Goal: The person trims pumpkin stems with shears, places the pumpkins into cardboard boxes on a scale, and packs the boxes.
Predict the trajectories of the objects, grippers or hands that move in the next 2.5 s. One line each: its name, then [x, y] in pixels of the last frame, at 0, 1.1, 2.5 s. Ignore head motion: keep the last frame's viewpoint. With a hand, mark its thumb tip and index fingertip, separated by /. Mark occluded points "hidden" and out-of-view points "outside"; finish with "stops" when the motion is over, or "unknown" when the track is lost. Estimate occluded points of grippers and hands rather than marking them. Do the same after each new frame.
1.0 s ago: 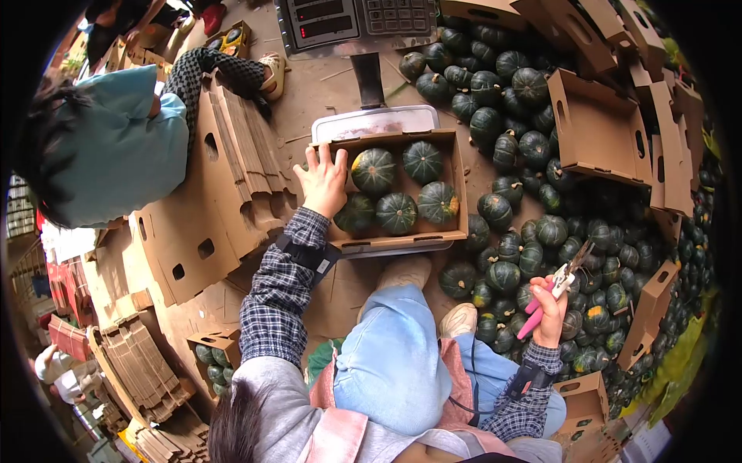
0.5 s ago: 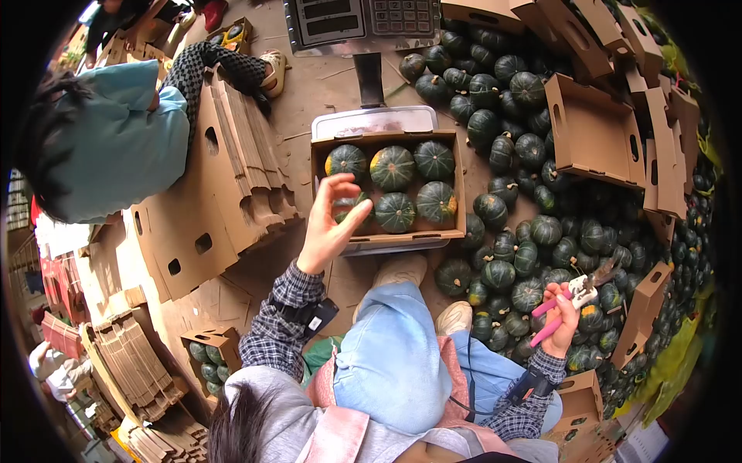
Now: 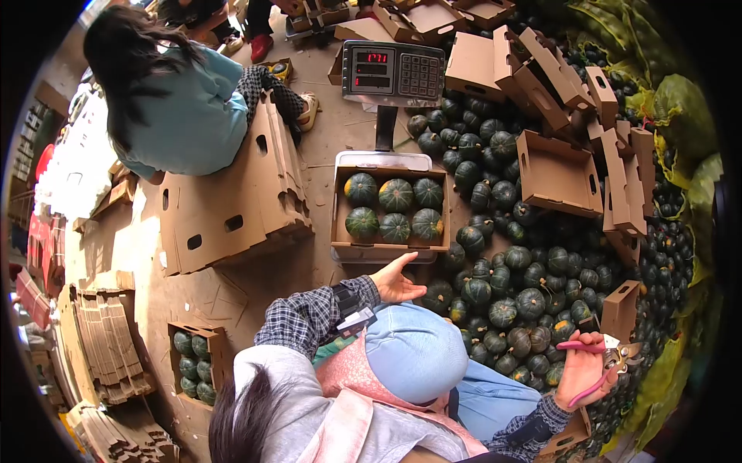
pink-handled shears: [610, 357] [490, 255] [568, 320]
cardboard box of pumpkins: [392, 210] [390, 212] [515, 301]
green pumpkin with yellow patch: [361, 190] [361, 190] [505, 273]
left hand: [415, 252]/[409, 285] [339, 199]/[327, 192] [477, 294]/[487, 278]
right hand: [617, 366]/[601, 333] [473, 258]/[478, 253] [557, 315]/[558, 320]

